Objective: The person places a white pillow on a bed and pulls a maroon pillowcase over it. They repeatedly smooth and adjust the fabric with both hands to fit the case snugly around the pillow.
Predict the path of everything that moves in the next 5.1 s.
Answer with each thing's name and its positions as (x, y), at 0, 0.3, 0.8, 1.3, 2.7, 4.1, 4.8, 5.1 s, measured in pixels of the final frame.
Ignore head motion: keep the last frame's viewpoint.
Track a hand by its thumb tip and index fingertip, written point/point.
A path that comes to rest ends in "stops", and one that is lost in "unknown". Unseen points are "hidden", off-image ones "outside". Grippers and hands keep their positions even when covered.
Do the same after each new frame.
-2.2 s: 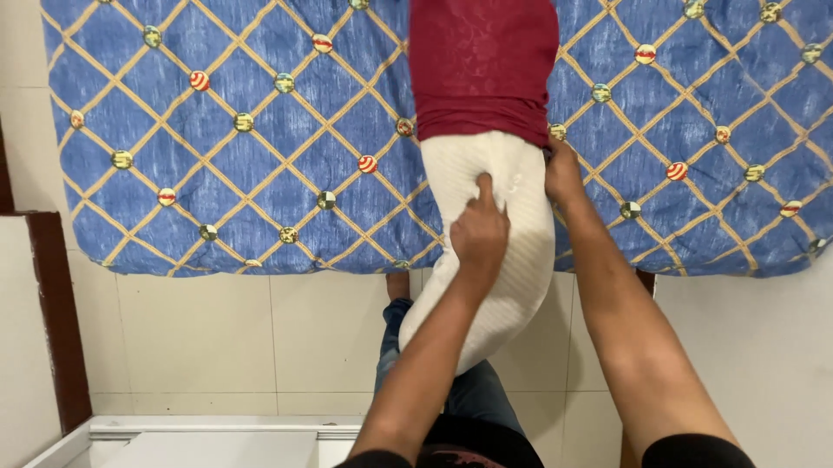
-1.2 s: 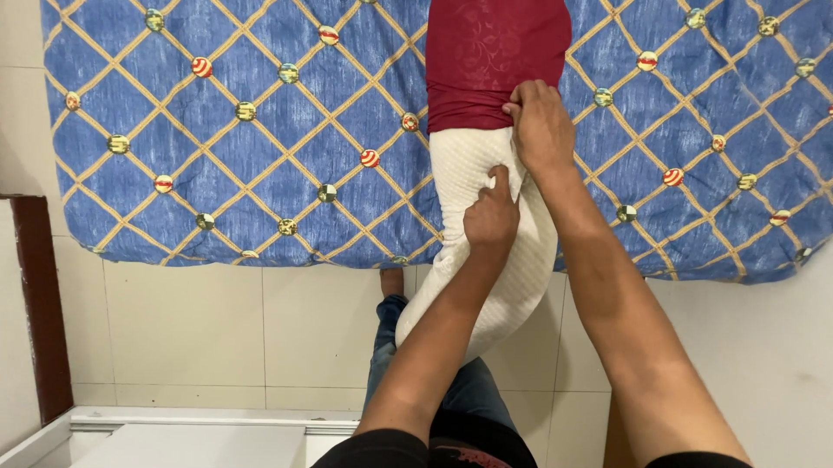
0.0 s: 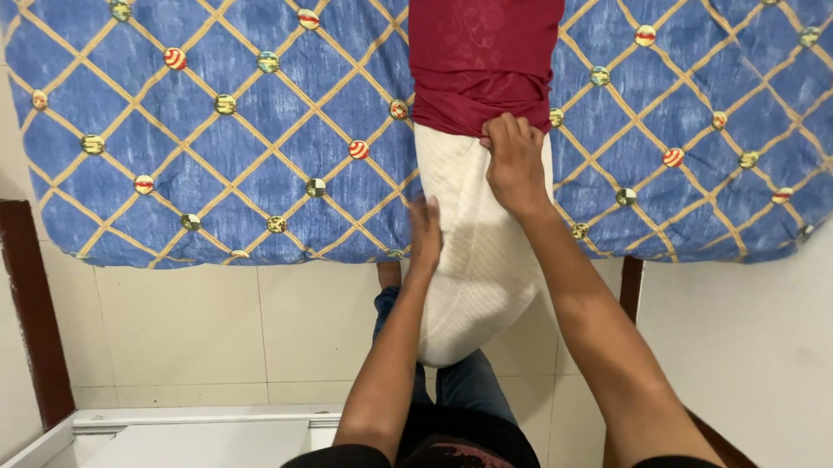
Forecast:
white bolster pillow: (482, 227) (486, 230) (474, 213) (486, 201) (483, 210) (456, 193) stops
maroon pillowcase: (484, 68) (479, 72) (473, 59) (492, 40) (495, 58) (442, 33) stops
left hand: (432, 186)/(422, 185) (439, 194)/(428, 203) (462, 212)/(446, 227) (524, 172)/(498, 130) (519, 164)/(508, 129) (468, 189)/(424, 152) (499, 132)/(470, 88) (491, 135)/(464, 91)
right hand: (482, 140)/(488, 141) (476, 138)/(480, 139) (551, 110)/(544, 110) (537, 75)/(535, 74) (504, 124)/(509, 128) (512, 82)/(509, 81) (486, 34)/(482, 40) (484, 41)/(485, 33)

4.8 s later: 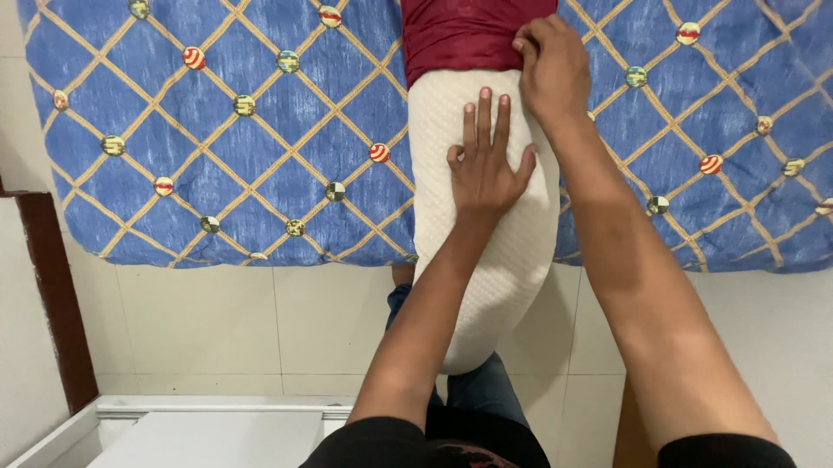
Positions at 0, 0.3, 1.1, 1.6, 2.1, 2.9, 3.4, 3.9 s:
white bolster pillow: (484, 202) (482, 204) (484, 214) (484, 217) (515, 220) (513, 212) stops
maroon pillowcase: (471, 34) (467, 38) (480, 63) (482, 66) (508, 61) (503, 55) (510, 56) (507, 61)
left hand: (532, 143)/(503, 98) (523, 146)/(495, 100) (504, 148)/(501, 128) (422, 160)/(408, 161) (519, 213)/(493, 181) (565, 156)/(545, 111) (563, 156)/(547, 111) (550, 154)/(530, 110)
right hand: (522, 39)/(517, 45) (519, 47)/(521, 39) (511, 131)/(514, 130) (535, 122)/(537, 116) (564, 125)/(561, 119) (551, 53)/(556, 59) (552, 69)/(566, 55) (548, 81)/(570, 81)

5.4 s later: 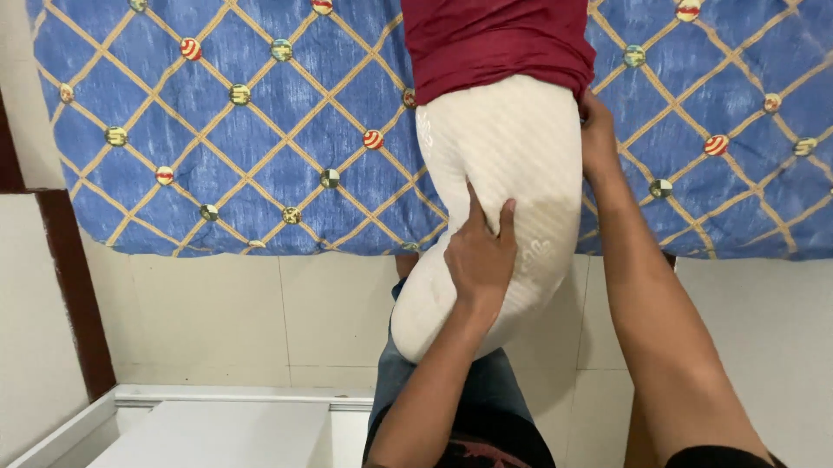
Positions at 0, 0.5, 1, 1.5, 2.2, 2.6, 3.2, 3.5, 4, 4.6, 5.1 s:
white bolster pillow: (508, 202) (487, 188) (488, 199) (488, 207) (504, 200) (488, 202) (468, 200) (470, 200) (478, 213) (471, 216) (483, 210)
maroon pillowcase: (497, 42) (478, 32) (477, 45) (487, 53) (488, 48) (464, 49) (440, 53) (433, 53) (456, 65) (456, 66) (482, 54)
left hand: (510, 200)/(465, 174) (537, 134)/(503, 84) (525, 124)/(496, 88) (505, 144)/(495, 111) (495, 206)/(451, 182) (521, 222)/(455, 207) (501, 139)/(457, 97) (497, 135)/(461, 98) (502, 143)/(481, 115) (443, 204)/(435, 193) (489, 213)/(474, 180)
right hand: (558, 109)/(559, 84) (545, 41)/(546, 10) (518, 72)/(527, 74) (528, 105)/(532, 113) (570, 90)/(568, 108) (537, 69)/(537, 53) (501, 62)/(498, 47) (488, 48)/(494, 59) (490, 122)/(497, 122) (514, 109)/(512, 114) (548, 98)/(542, 98)

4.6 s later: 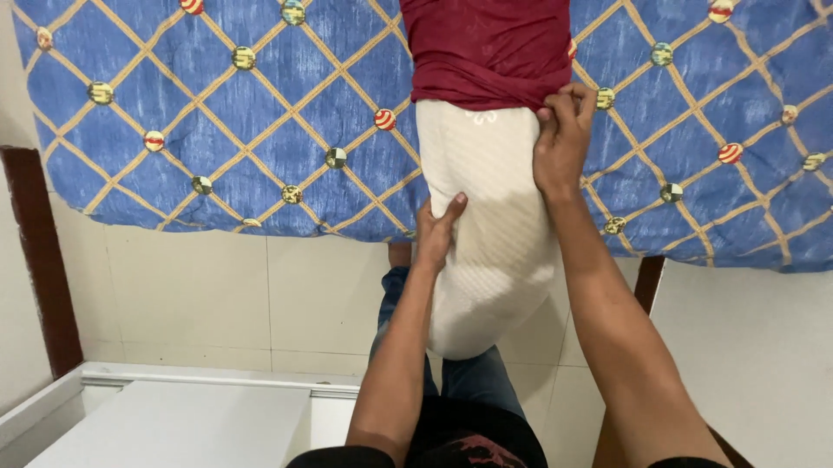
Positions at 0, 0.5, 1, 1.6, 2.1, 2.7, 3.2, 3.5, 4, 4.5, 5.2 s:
white bolster pillow: (489, 211) (500, 205) (490, 197) (491, 196) (489, 206) (494, 198) (504, 188) (508, 183) (508, 195) (500, 209) (515, 210)
maroon pillowcase: (489, 51) (508, 42) (494, 36) (491, 41) (502, 61) (521, 60) (526, 51) (538, 50) (529, 60) (534, 84) (545, 77)
left hand: (461, 197)/(450, 185) (511, 209)/(500, 173) (537, 146)/(507, 96) (539, 148)/(519, 102) (533, 147)/(515, 110) (465, 155)/(435, 140) (503, 175)/(460, 160) (531, 174)/(496, 128) (557, 159)/(535, 115) (540, 160)/(534, 138) (489, 184)/(463, 177)
right hand: (548, 101)/(542, 107) (573, 94)/(567, 94) (560, 54)/(563, 56) (535, 56)/(553, 54) (527, 111)/(536, 119) (564, 106)/(571, 101) (589, 101)/(579, 114) (609, 92)/(598, 85) (567, 92)/(581, 86) (545, 146)/(552, 151) (601, 132)/(602, 135)

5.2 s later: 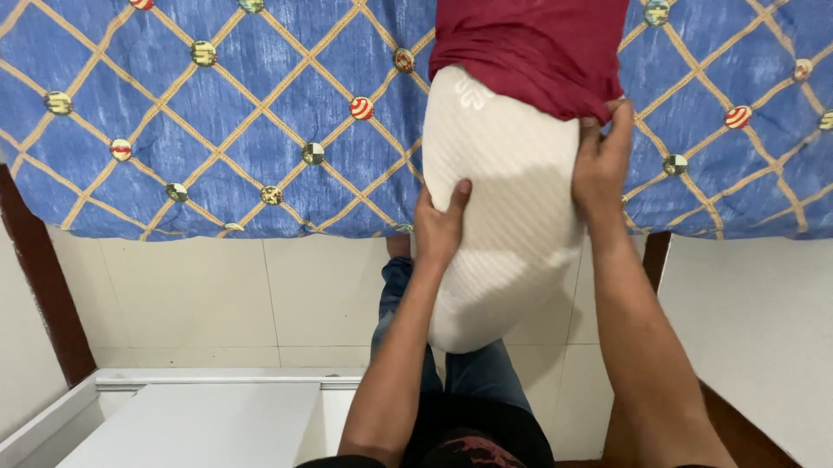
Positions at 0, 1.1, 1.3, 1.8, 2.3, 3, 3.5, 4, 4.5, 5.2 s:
white bolster pillow: (505, 202) (487, 155) (488, 158) (478, 175) (490, 169) (504, 157) (501, 176) (491, 190) (499, 184) (526, 183)
maroon pillowcase: (531, 49) outside outside (510, 22) (528, 21) (531, 1) (516, 15) (523, 36) (534, 36) (547, 26)
left hand: (474, 176)/(447, 168) (550, 105)/(517, 38) (549, 91)/(515, 31) (528, 93)/(526, 71) (436, 106)/(419, 100) (574, 117)/(543, 55) (551, 112)/(525, 57) (541, 110)/(520, 71) (452, 100)/(418, 93) (572, 148)/(549, 92)
right hand: (596, 108)/(598, 112) outside (559, 10)/outside (536, 72)/(545, 63) (565, 68)/(575, 43) (620, 32)/(609, 17) (561, 38)/(575, 5) (563, 95)/(561, 88) (587, 88)/(598, 63) (603, 30)/(620, 4)

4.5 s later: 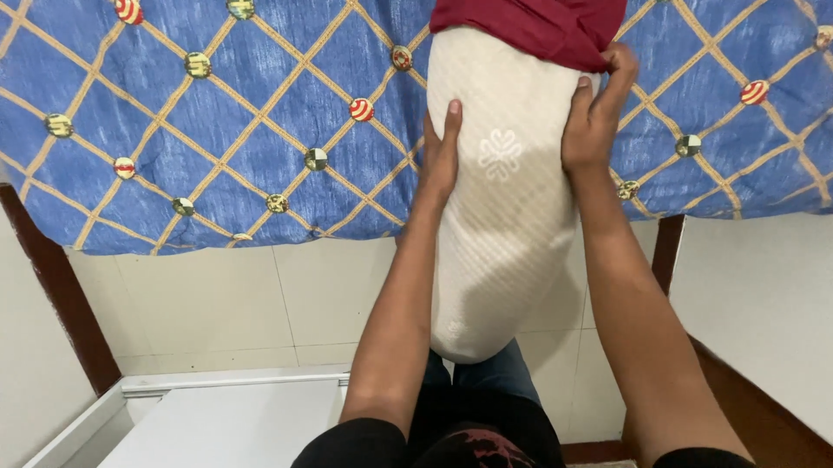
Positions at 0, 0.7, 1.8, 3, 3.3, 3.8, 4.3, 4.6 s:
white bolster pillow: (505, 182) (532, 180) (517, 196) (499, 167) (491, 185) (496, 178) (530, 165) (527, 164)
maroon pillowcase: (534, 26) (546, 15) (564, 50) (553, 16) (519, 42) (508, 30) (619, 16) (597, 22)
left hand: (452, 101)/(416, 92) (578, 141)/(552, 84) (464, 124)/(443, 117) (550, 122)/(516, 70) (533, 122)/(500, 79) (449, 103)/(416, 76) (510, 130)/(488, 97) (543, 118)/(501, 67)
right hand: (592, 77)/(603, 50) (606, 16)/outside (565, 102)/(593, 99) (578, 2)/outside (548, 89)/(546, 98) (532, 25)/outside outside (635, 37)/(624, 17)

